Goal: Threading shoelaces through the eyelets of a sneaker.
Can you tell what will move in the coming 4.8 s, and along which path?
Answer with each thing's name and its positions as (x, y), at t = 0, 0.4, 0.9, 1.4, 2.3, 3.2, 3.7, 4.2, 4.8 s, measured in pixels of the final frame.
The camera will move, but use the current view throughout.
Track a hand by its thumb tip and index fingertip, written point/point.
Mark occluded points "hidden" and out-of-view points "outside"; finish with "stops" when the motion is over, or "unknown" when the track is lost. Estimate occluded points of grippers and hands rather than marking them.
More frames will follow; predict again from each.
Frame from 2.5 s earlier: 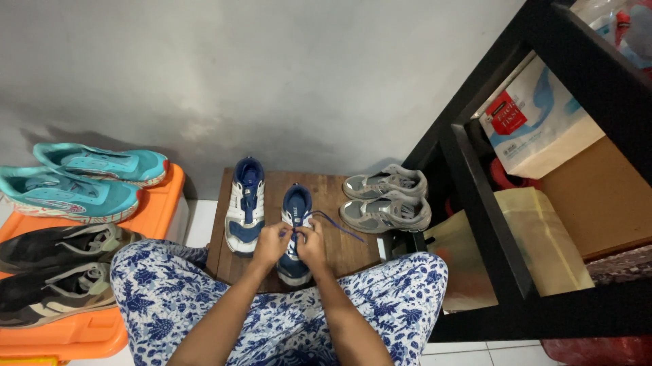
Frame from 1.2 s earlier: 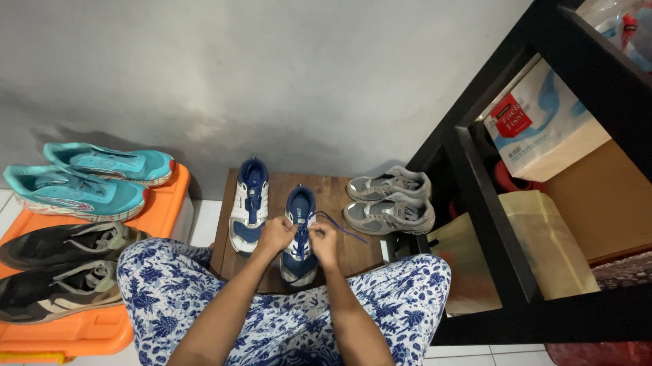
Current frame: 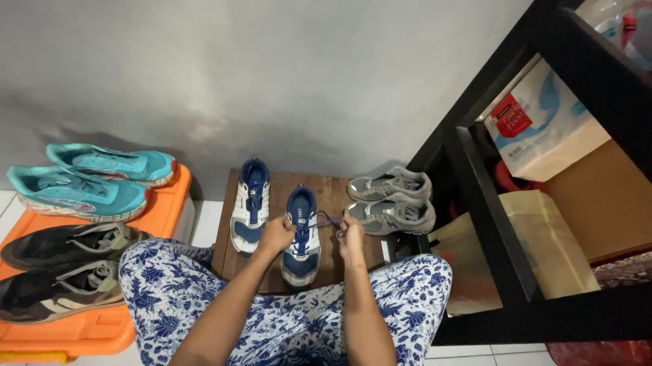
left hand: (291, 228)/(291, 231) (294, 227)/(292, 230) (294, 227)/(292, 230) (296, 229)/(290, 223) (300, 232)/(301, 223) (304, 235)/(302, 218) (290, 235)/(290, 232) (262, 214)/(270, 217) (290, 241)/(289, 232)
right hand: (347, 213)/(346, 219) (316, 224)/(319, 218) (331, 220)/(328, 225) (338, 216)/(334, 221) (335, 219)/(331, 220) (309, 215)/(308, 215) (295, 222)/(295, 221) (298, 240)/(294, 237) (305, 235)/(301, 232)

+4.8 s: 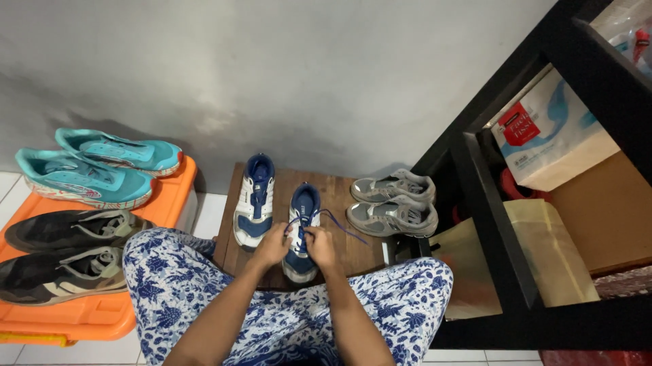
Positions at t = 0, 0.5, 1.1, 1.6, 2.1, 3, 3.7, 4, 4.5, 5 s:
left hand: (292, 239)/(291, 230) (297, 211)/(289, 209) (292, 225)/(293, 225) (289, 223)/(291, 223) (290, 237)/(285, 238) (293, 236)/(287, 241) (296, 235)/(299, 227) (294, 234)/(295, 230) (288, 222)/(289, 224) (289, 222)/(289, 223)
right hand: (307, 233)/(303, 230) (306, 229)/(302, 229) (324, 224)/(320, 215) (314, 225)/(317, 224) (319, 219)/(317, 218) (313, 218)/(313, 221) (296, 234)/(296, 227) (318, 227)/(322, 219) (312, 229)/(313, 224) (314, 227)/(313, 223)

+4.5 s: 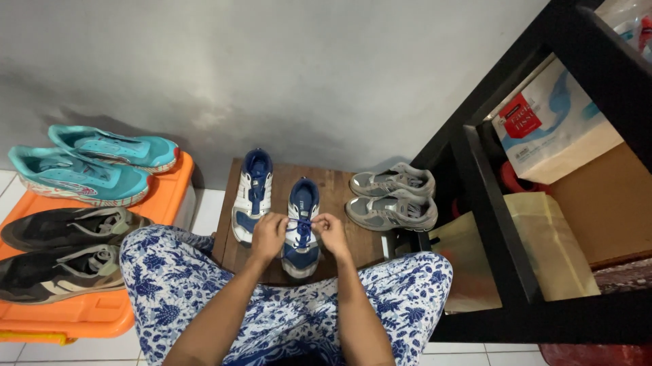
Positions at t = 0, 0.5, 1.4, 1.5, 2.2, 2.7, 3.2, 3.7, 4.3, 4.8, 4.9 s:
left hand: (287, 219)/(288, 220) (287, 218)/(288, 220) (303, 226)/(298, 215) (302, 227)/(302, 223) (289, 218)/(289, 218) (289, 219)/(290, 218) (293, 223)/(292, 222) stops
right hand: (311, 225)/(312, 220) (312, 224)/(312, 219) (304, 220)/(304, 218) (304, 219)/(304, 217) (299, 223)/(301, 218) stops

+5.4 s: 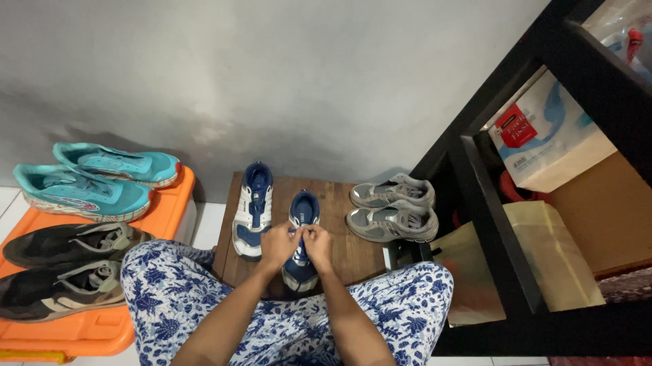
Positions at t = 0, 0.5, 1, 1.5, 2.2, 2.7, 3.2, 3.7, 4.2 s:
left hand: (301, 229)/(294, 232) (301, 230)/(295, 233) (291, 238)/(293, 235) (298, 266)/(293, 234) (296, 274)/(292, 232) (300, 277)/(298, 236) stops
right hand: (304, 229)/(303, 228) (328, 228)/(327, 223) (327, 221)/(324, 221) (308, 224)/(310, 221) (314, 231)/(310, 230) (321, 225)/(315, 228) (348, 218)/(345, 214) (315, 232)/(314, 234) (344, 219)/(338, 218)

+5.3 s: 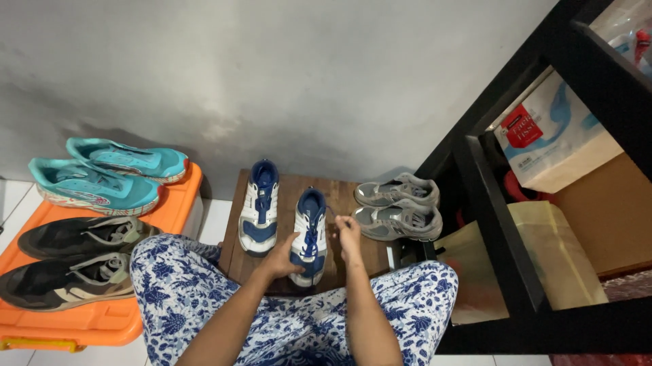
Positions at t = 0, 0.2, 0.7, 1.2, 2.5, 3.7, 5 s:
left hand: (305, 272)/(300, 234) (304, 264)/(300, 234) (306, 248)/(303, 231) (300, 239)/(301, 233) (295, 236)/(297, 233) (300, 234)/(300, 232) (310, 229)/(315, 228)
right hand: (338, 216)/(337, 219) (325, 224)/(324, 226) (293, 233)/(297, 233) (303, 232)/(302, 233) (336, 225)/(332, 219) (329, 228)/(330, 223) (322, 231)/(320, 231)

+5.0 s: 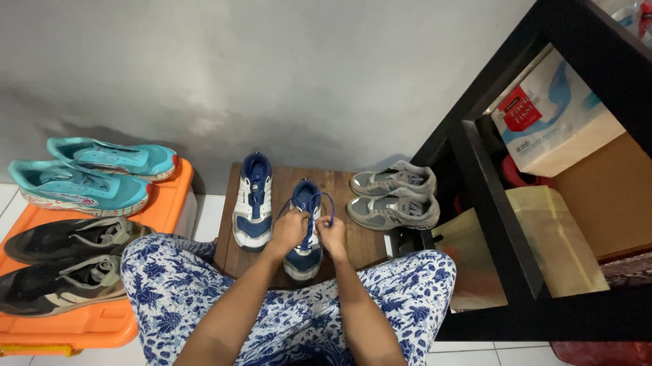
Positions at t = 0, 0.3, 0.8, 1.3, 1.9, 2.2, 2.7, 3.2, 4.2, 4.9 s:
blue shoelace: (311, 221) (310, 220) (311, 220) (310, 220) (304, 220) (298, 213) (302, 224) (297, 218) (300, 228) (301, 228)
left hand: (305, 219)/(310, 217) (305, 221)/(309, 221) (305, 218)/(308, 214) (308, 218)/(306, 211) (281, 196)/(283, 195) (243, 181)/(248, 177) (292, 231)/(292, 224) (274, 197)/(279, 203) (293, 243)/(291, 234) (295, 239)/(297, 242)
right hand: (317, 221)/(315, 221) (320, 218)/(319, 221) (317, 219)/(320, 218) (311, 216)/(315, 215) (311, 220)/(318, 214) (313, 220)/(319, 212) (310, 228)/(317, 215) (303, 234)/(318, 217) (312, 237)/(311, 230) (307, 239)/(307, 238)

